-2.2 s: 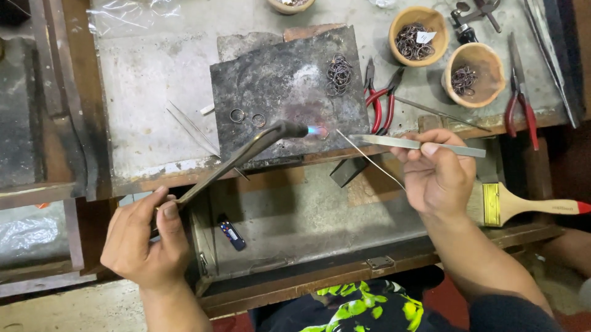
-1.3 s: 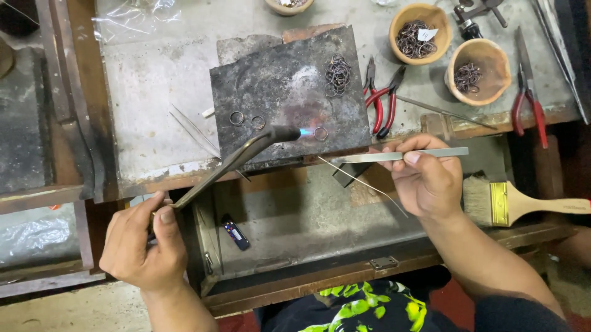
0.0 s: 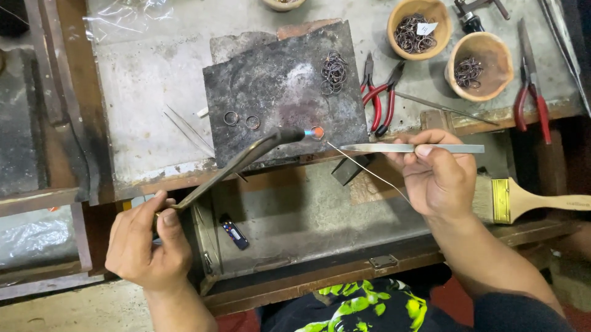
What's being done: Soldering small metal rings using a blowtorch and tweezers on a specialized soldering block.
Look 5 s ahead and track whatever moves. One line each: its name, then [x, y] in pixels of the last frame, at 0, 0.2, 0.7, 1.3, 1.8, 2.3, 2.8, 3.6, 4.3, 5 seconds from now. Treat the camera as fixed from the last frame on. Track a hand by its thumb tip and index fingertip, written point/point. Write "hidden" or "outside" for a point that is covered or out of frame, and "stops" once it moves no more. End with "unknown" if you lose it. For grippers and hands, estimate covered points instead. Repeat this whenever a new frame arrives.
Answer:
blowtorch with black nozzle: [233, 165] [241, 170] [234, 162] [234, 164] [228, 162] [226, 164] [229, 168] [232, 170] [241, 173] [245, 171]
left hand: [164, 212]/[163, 195] [175, 210]/[173, 196] [170, 207]/[164, 197] [163, 210]/[163, 195] [161, 209]/[158, 198] [158, 212]/[155, 196] [159, 215]/[157, 197] [164, 212]/[162, 196] [178, 208]/[175, 194] [183, 205]/[179, 191]

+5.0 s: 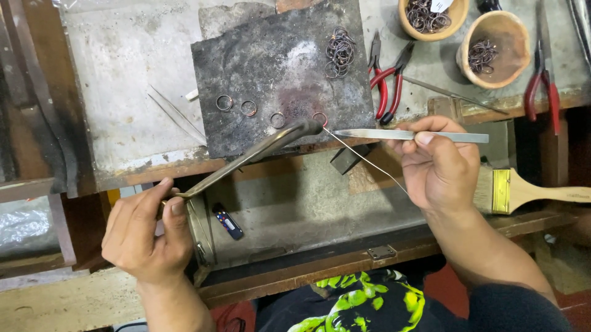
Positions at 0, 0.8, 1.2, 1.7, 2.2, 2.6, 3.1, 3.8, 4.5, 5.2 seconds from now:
blowtorch with black nozzle: [240, 161] [241, 160] [241, 160] [238, 160] [234, 159] [236, 158] [238, 160] [231, 158] [211, 147] [116, 130]
flat steel tweezers: [412, 136] [409, 134] [413, 133] [417, 135] [417, 136] [435, 129] [443, 129] [443, 130] [444, 132] [419, 136]
thin solder wire: [368, 162] [367, 162] [370, 161] [373, 161] [373, 162] [377, 141] [381, 138] [382, 140] [383, 143] [357, 128]
left hand: [173, 200]/[168, 183] [177, 198]/[171, 182] [176, 198]/[169, 182] [172, 199]/[167, 183] [164, 203]/[160, 184] [165, 202]/[160, 183] [169, 202]/[166, 183] [162, 202]/[157, 187] [148, 202]/[142, 186] [86, 219]/[88, 197]
right hand: [420, 137]/[415, 129] [416, 137]/[413, 129] [421, 136]/[418, 128] [425, 139]/[421, 131] [427, 138]/[422, 131] [440, 132]/[439, 124] [449, 131]/[449, 123] [447, 131]/[447, 125] [450, 133]/[449, 127] [418, 140]/[418, 128]

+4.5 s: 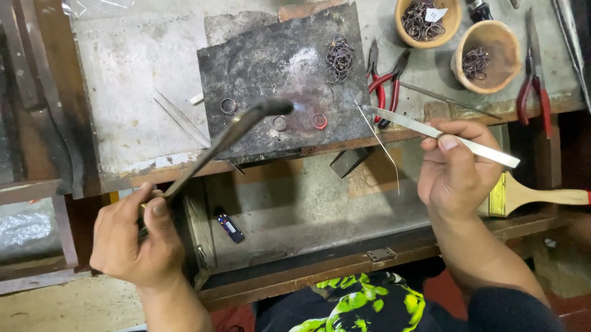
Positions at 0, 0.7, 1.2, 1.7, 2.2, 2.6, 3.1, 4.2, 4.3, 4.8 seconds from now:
blowtorch with black nozzle: [215, 149] [125, 132] [125, 130] [127, 134] [129, 133] [127, 132] [121, 133] [197, 143] [219, 152] [221, 152]
flat steel tweezers: [440, 136] [417, 139] [438, 151] [412, 140] [416, 113] [411, 110] [444, 107] [377, 174] [392, 177] [396, 163]
thin solder wire: [382, 145] [358, 129] [356, 134] stops
small metal ring: [280, 124] [280, 124] [280, 124] [280, 124] [280, 124] [280, 124] [280, 124] [310, 121] stops
left hand: [154, 202]/[148, 186] [94, 218]/[96, 197] [92, 215]/[94, 195] [90, 218]/[94, 197] [90, 217]/[95, 196] [91, 213]/[95, 195] [86, 216]/[91, 197] [133, 202]/[132, 187] [155, 200]/[150, 187] [154, 200]/[152, 187]
right hand: [446, 137]/[446, 131] [416, 142]/[416, 131] [440, 160]/[446, 146] [400, 145]/[398, 132] [415, 109]/[408, 104] [412, 109]/[406, 100] [448, 105]/[443, 92] [370, 185]/[372, 174] [381, 183]/[385, 177] [383, 164]/[385, 154]

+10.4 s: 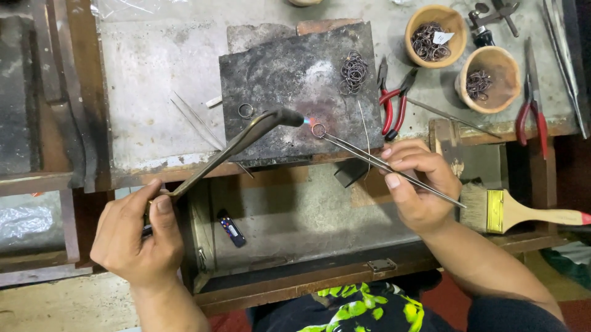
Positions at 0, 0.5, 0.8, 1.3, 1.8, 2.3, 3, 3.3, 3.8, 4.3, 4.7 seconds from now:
blowtorch with black nozzle: [228, 151] [231, 154] [229, 153] [235, 151] [233, 149] [203, 145] [170, 135] [164, 133] [173, 135] [170, 136] [193, 146]
flat steel tweezers: [394, 172] [394, 171] [395, 172] [394, 171] [396, 171] [396, 171] [436, 159] [425, 162] [445, 145] [437, 132] [427, 133]
left hand: [158, 198]/[156, 184] [161, 198]/[160, 185] [158, 199]/[156, 185] [167, 197]/[164, 181] [164, 196]/[161, 182] [138, 202]/[138, 185] [119, 198]/[120, 185] [116, 201]/[118, 186] [121, 200]/[121, 185] [121, 201]/[121, 186] [133, 201]/[135, 186]
right hand: [391, 174]/[395, 167] [390, 174]/[394, 167] [389, 174]/[394, 166] [391, 174]/[394, 166] [390, 175]/[394, 167] [391, 175]/[393, 167] [429, 159]/[438, 151] [418, 161]/[424, 153] [437, 141]/[437, 136] [442, 133]/[434, 129] [431, 134]/[428, 130]

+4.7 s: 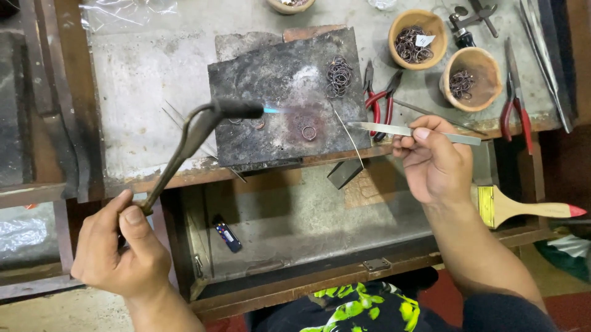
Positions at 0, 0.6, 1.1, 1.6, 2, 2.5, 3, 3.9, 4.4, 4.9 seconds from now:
blowtorch with black nozzle: [185, 152] [222, 168] [223, 167] [226, 164] [232, 168] [237, 167] [238, 167] [236, 166] [171, 139] [151, 141]
flat steel tweezers: [414, 133] [398, 151] [398, 150] [397, 149] [396, 149] [396, 148] [396, 147] [424, 145] [412, 116] [399, 154]
thin solder wire: [349, 135] [338, 173] [336, 171] [336, 167] [335, 166] [337, 165] [338, 165] [352, 146] [333, 107] [327, 131]
left hand: [126, 209]/[128, 194] [155, 211]/[151, 198] [155, 209]/[154, 193] [158, 205]/[157, 190] [166, 204]/[163, 189] [172, 204]/[168, 189] [174, 203]/[170, 189] [172, 203]/[169, 189] [120, 206]/[117, 190] [102, 212]/[102, 194]
right hand: [417, 134]/[414, 130] [403, 153]/[398, 145] [401, 151]/[398, 147] [401, 148]/[396, 145] [401, 148]/[396, 143] [400, 148]/[396, 142] [400, 147]/[394, 143] [422, 147]/[421, 140] [399, 111]/[397, 107] [381, 155]/[385, 142]

